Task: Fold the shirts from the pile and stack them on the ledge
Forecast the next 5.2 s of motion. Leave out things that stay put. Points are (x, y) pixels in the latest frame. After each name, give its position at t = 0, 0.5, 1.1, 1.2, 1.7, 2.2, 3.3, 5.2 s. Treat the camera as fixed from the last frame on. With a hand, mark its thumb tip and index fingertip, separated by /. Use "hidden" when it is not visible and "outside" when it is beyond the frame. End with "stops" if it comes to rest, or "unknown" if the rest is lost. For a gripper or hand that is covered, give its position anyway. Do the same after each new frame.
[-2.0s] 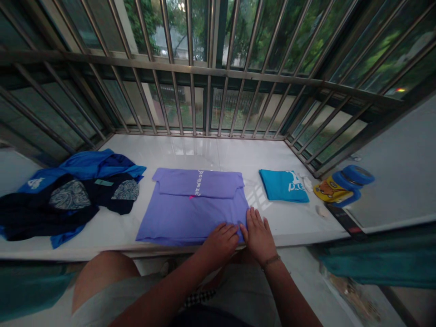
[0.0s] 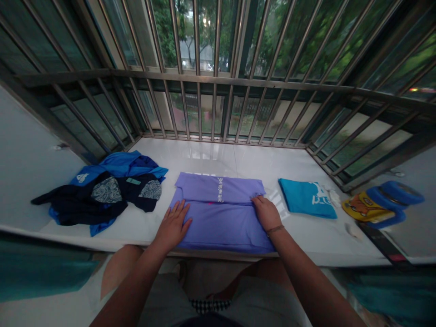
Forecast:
purple T-shirt: (219, 212) (220, 211) (221, 205) (223, 198) (224, 210) (226, 211) (225, 219) (315, 193)
left hand: (189, 219)/(189, 205) (185, 199)/(186, 199) (189, 175)/(188, 174) (190, 171)/(187, 171) (170, 218)/(179, 209) (179, 206)/(183, 202) (197, 206)/(201, 203) (192, 202)/(195, 207)
right hand: (257, 205)/(251, 201) (254, 195)/(254, 196) (254, 178)/(252, 177) (258, 176)/(257, 174) (273, 236)/(262, 227) (264, 220)/(268, 223) (194, 251)/(199, 220) (328, 195)/(337, 193)

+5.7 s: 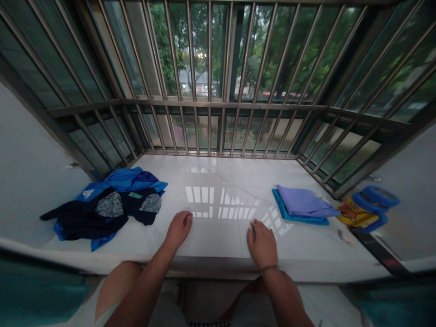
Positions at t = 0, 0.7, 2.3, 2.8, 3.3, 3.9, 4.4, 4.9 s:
navy T-shirt with patterned shoulders: (102, 211) (97, 218) (237, 287) (219, 195) (216, 223) (216, 224) (219, 232) (203, 278)
left hand: (191, 218)/(192, 218) (153, 202)/(151, 206) (169, 244)/(169, 243) (166, 212)/(165, 212) (179, 236)/(182, 223) (191, 244)/(186, 220) (207, 277)/(218, 264) outside

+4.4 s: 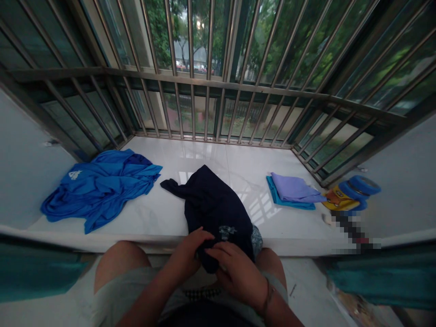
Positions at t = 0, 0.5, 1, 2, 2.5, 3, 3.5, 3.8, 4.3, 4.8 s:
navy T-shirt with patterned shoulders: (217, 213) (205, 254) (239, 241) (242, 267) (244, 283) (246, 235) (219, 201) (219, 200) (215, 209) (216, 218)
left hand: (203, 253)/(214, 242) outside (209, 274)/(219, 242) (184, 254)/(183, 215) (203, 265)/(216, 261) (160, 190)/(161, 180) (205, 190)/(205, 183) (206, 216)/(205, 201) (207, 216)/(207, 214) (227, 191)/(226, 182)

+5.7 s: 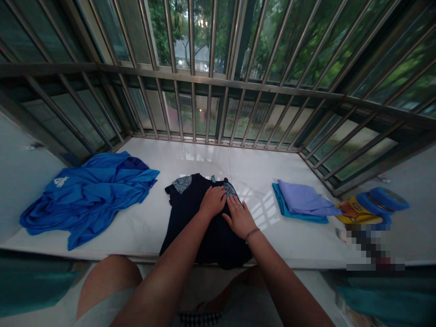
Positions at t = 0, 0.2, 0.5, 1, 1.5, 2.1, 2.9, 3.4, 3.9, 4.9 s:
left hand: (224, 196)/(228, 191) (225, 196)/(228, 190) (221, 194)/(225, 189) (189, 189)/(189, 182) (194, 192)/(192, 190) (197, 204)/(201, 202) (204, 184)/(197, 184) (201, 178)/(200, 175) (172, 231)/(182, 232) (192, 193)/(189, 191)
right hand: (225, 214)/(227, 198) (226, 208)/(227, 194) (223, 205)/(225, 191) (222, 206)/(225, 192) (222, 206)/(225, 193) (222, 206)/(224, 193) (223, 201)/(224, 195) (227, 182)/(231, 181) (254, 236)/(240, 234) (242, 197)/(242, 195)

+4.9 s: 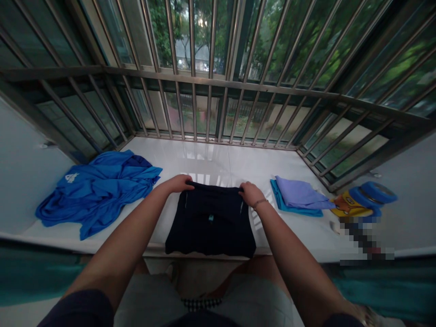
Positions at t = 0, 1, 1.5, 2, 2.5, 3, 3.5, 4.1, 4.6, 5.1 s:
navy T-shirt with patterned shoulders: (212, 220) (216, 224) (221, 228) (216, 223) (218, 232) (218, 232) (220, 234) (217, 227) (291, 178) (303, 196)
left hand: (194, 188)/(190, 187) (186, 234)/(188, 229) (188, 218)/(193, 220) (199, 218)/(195, 206) (211, 214)/(219, 208) (217, 217)/(221, 208) (214, 216)/(218, 208) (196, 198)/(197, 198) stops
right hand: (240, 192)/(240, 190) (247, 225)/(256, 225) (246, 212)/(242, 204) (212, 256)/(205, 241) (243, 252)/(234, 243) (238, 247)/(234, 237) (248, 257)/(245, 261) (223, 219)/(223, 216) (298, 178)/(296, 176) unknown

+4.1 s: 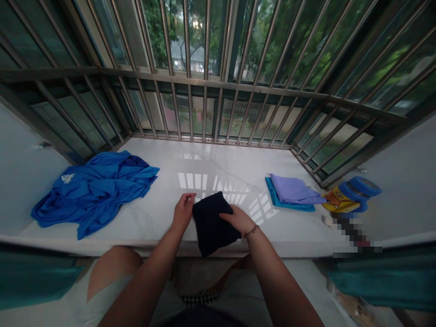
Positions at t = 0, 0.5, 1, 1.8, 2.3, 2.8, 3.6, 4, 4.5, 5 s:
navy T-shirt with patterned shoulders: (214, 223) (283, 174) (294, 191) stops
blue T-shirt with white print: (98, 193) (98, 193) (98, 193) (123, 207) (178, 219) (195, 228) (217, 212) (217, 214) (208, 221) (211, 220)
left hand: (192, 196)/(194, 196) (194, 197)/(195, 198) (193, 198)/(194, 197) (172, 213)/(174, 214) (205, 238)/(204, 235) (165, 211)/(157, 202) (198, 214)/(203, 207) (210, 239)/(213, 238) (147, 255)/(146, 258) (151, 219)/(150, 216)
right hand: (219, 215)/(219, 213) (290, 175)/(289, 173) unknown

